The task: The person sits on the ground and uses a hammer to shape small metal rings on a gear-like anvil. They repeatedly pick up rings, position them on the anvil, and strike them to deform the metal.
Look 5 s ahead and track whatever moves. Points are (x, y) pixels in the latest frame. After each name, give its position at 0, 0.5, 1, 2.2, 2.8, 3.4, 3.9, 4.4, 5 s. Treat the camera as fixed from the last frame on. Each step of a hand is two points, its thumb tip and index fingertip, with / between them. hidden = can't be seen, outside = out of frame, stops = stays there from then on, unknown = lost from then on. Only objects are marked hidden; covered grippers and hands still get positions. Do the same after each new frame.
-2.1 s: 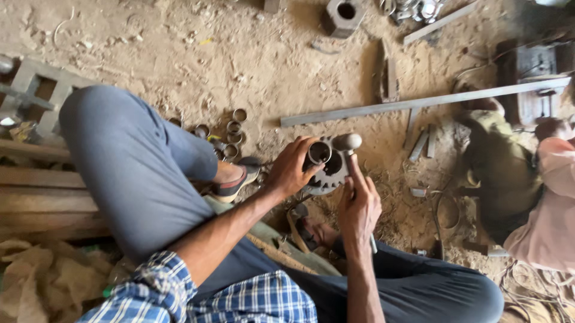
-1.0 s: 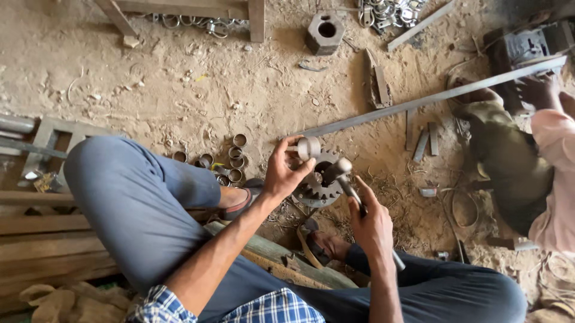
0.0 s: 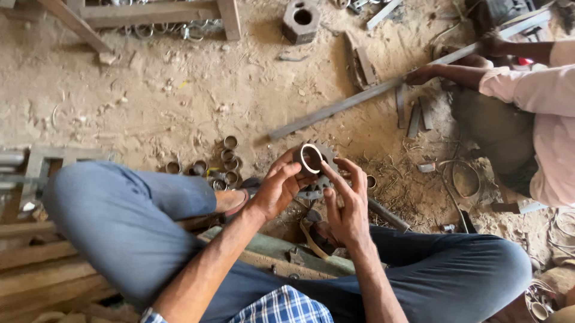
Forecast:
ball-peen hammer: (370, 205) (370, 205) (370, 205) (370, 205) (370, 205) (370, 205) (323, 183) stops
metal ring: (308, 159) (309, 187) (327, 188) (338, 167) (325, 173) (302, 164) (281, 146) (282, 149) (283, 157)
left hand: (297, 166)/(309, 146) (294, 185)/(307, 171) (315, 202)/(320, 172) (300, 168)/(306, 144) (304, 170)/(311, 146) (288, 161)/(303, 150) (267, 143)/(279, 131) (270, 151)/(273, 134) (290, 166)/(285, 144)
right hand: (328, 186)/(324, 163) (312, 211)/(326, 172) (320, 209)/(339, 176) (332, 182)/(349, 155) (321, 191)/(336, 162) (322, 192)/(343, 158) (328, 198)/(330, 175) (323, 195)/(332, 172) (328, 191)/(328, 172)

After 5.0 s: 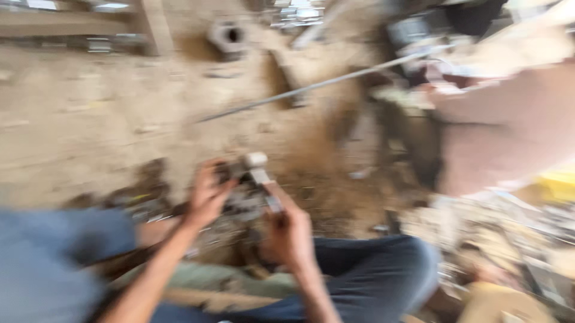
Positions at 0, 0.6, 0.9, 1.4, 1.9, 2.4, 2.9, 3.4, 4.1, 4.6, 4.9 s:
ball-peen hammer: (268, 190) (270, 192) (262, 188) (266, 187) (269, 192) (272, 192) (268, 197) (275, 182) (275, 190) (299, 208) (299, 208)
metal ring: (230, 170) (238, 182) (241, 181) (246, 169) (243, 183) (247, 184) (249, 185) (242, 159) (158, 182) stops
left hand: (238, 179)/(231, 157) (251, 195)/(236, 161) (249, 193)/(236, 167) (248, 183)/(231, 160) (252, 188)/(235, 164) (255, 196)/(239, 167) (259, 198)/(240, 168) (240, 168)/(226, 152) (218, 155)/(206, 134) (280, 171)/(275, 164) (287, 162)/(289, 141)
right hand: (276, 200)/(275, 181) (274, 213)/(273, 184) (272, 211)/(270, 182) (275, 201)/(277, 172) (279, 211)/(279, 182) (282, 213)/(284, 186) (277, 214)/(276, 187) (276, 200)/(277, 173) (275, 206)/(277, 178) (375, 186)/(373, 176) (369, 197)/(366, 194)

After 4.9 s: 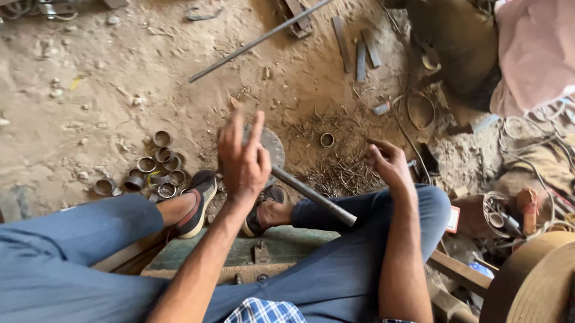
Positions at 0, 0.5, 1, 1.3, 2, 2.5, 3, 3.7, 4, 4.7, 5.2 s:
metal ring: (327, 140) (327, 140) (327, 140) (327, 140) (308, 238) (370, 272) (341, 309) (358, 295) (353, 302) (350, 302) (343, 318)
left hand: (259, 140)/(254, 111) (246, 136)/(250, 119) (252, 155)/(258, 138) (251, 155)/(257, 136) (253, 243)/(251, 223) (233, 237)/(210, 210) (331, 307)/(327, 245) (349, 319)/(348, 262) outside/(344, 258) outside/(355, 281) outside/(340, 279)
right hand: (372, 145)/(368, 139) (373, 139)/(371, 130) (312, 164)/(311, 157) (310, 165)/(312, 161) (306, 240)/(306, 221) (349, 275)/(359, 247) (353, 317)/(363, 285) (345, 259)/(343, 250) (349, 263)/(340, 258) (338, 257)/(337, 251) (343, 271)/(335, 266)

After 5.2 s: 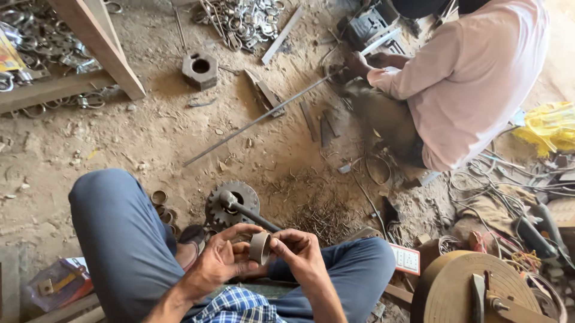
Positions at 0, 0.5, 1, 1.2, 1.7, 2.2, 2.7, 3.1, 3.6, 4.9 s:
left hand: (256, 268)/(263, 232) (270, 274)/(270, 238) (266, 270)/(263, 232) (268, 271)/(265, 235) (268, 274)/(271, 242) (264, 278)/(266, 241) (264, 276)/(265, 245) (256, 272)/(253, 233) (260, 274)/(257, 239) (261, 261)/(256, 227)
right hand: (273, 242)/(269, 241) (271, 247)/(274, 243) (275, 236)/(277, 240) (276, 237)/(277, 233) (274, 242)/(273, 238) (272, 245)/(270, 245) (268, 248)/(266, 250) (273, 240)/(269, 244) (264, 243)/(266, 240) (267, 237)/(264, 223)

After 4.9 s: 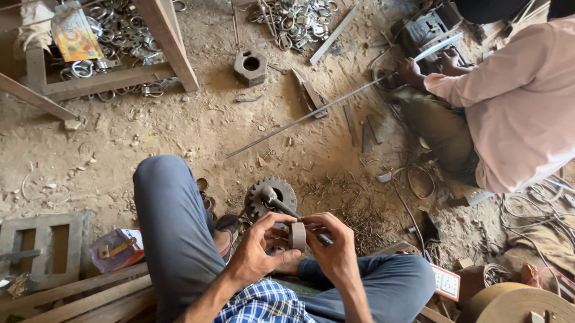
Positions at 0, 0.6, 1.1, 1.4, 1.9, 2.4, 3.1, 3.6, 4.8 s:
metal ring: (297, 236) (292, 243) (297, 246) (296, 247) stops
left hand: (299, 255)/(296, 222) (289, 237)/(291, 229) (287, 241)/(289, 234) (288, 243)/(291, 237) (287, 241)/(288, 231) (284, 242)/(286, 232) stops
right hand: (305, 234)/(304, 219) (298, 238)/(297, 234) (299, 240)/(297, 232) (302, 241)/(301, 232) (296, 243)/(295, 239) (295, 244)/(293, 241) (293, 246)/(293, 238) (294, 244)/(290, 242) (293, 240)/(288, 239)

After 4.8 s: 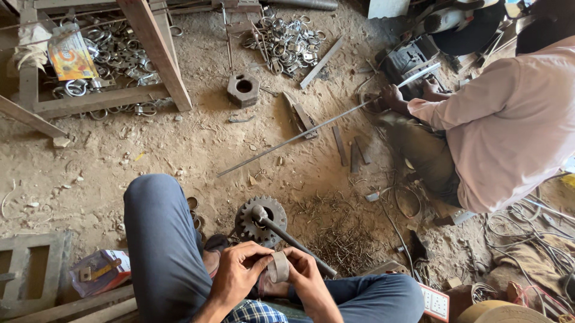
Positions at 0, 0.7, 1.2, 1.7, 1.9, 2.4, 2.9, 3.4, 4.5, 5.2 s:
metal ring: (279, 266) (279, 261) (269, 254) (272, 268) (272, 269) (275, 272) (264, 272) (277, 272) (286, 264) (237, 242)
left hand: (271, 259)/(270, 254) (271, 253)/(270, 246) (266, 249)/(266, 239) (269, 262)/(269, 256) (270, 260)/(271, 254) (271, 262)/(271, 254) (262, 260)/(262, 253) (272, 263)/(273, 255) (276, 256)/(275, 249) (245, 239)/(242, 227)
right hand: (280, 260)/(275, 259) (281, 258)/(283, 251) (288, 248)/(287, 241) (279, 260)/(281, 260) (280, 260)/(280, 259) (281, 263)/(282, 260) (268, 267)/(269, 260) (278, 267)/(279, 261) (285, 265)/(286, 258) (240, 298)/(234, 297)

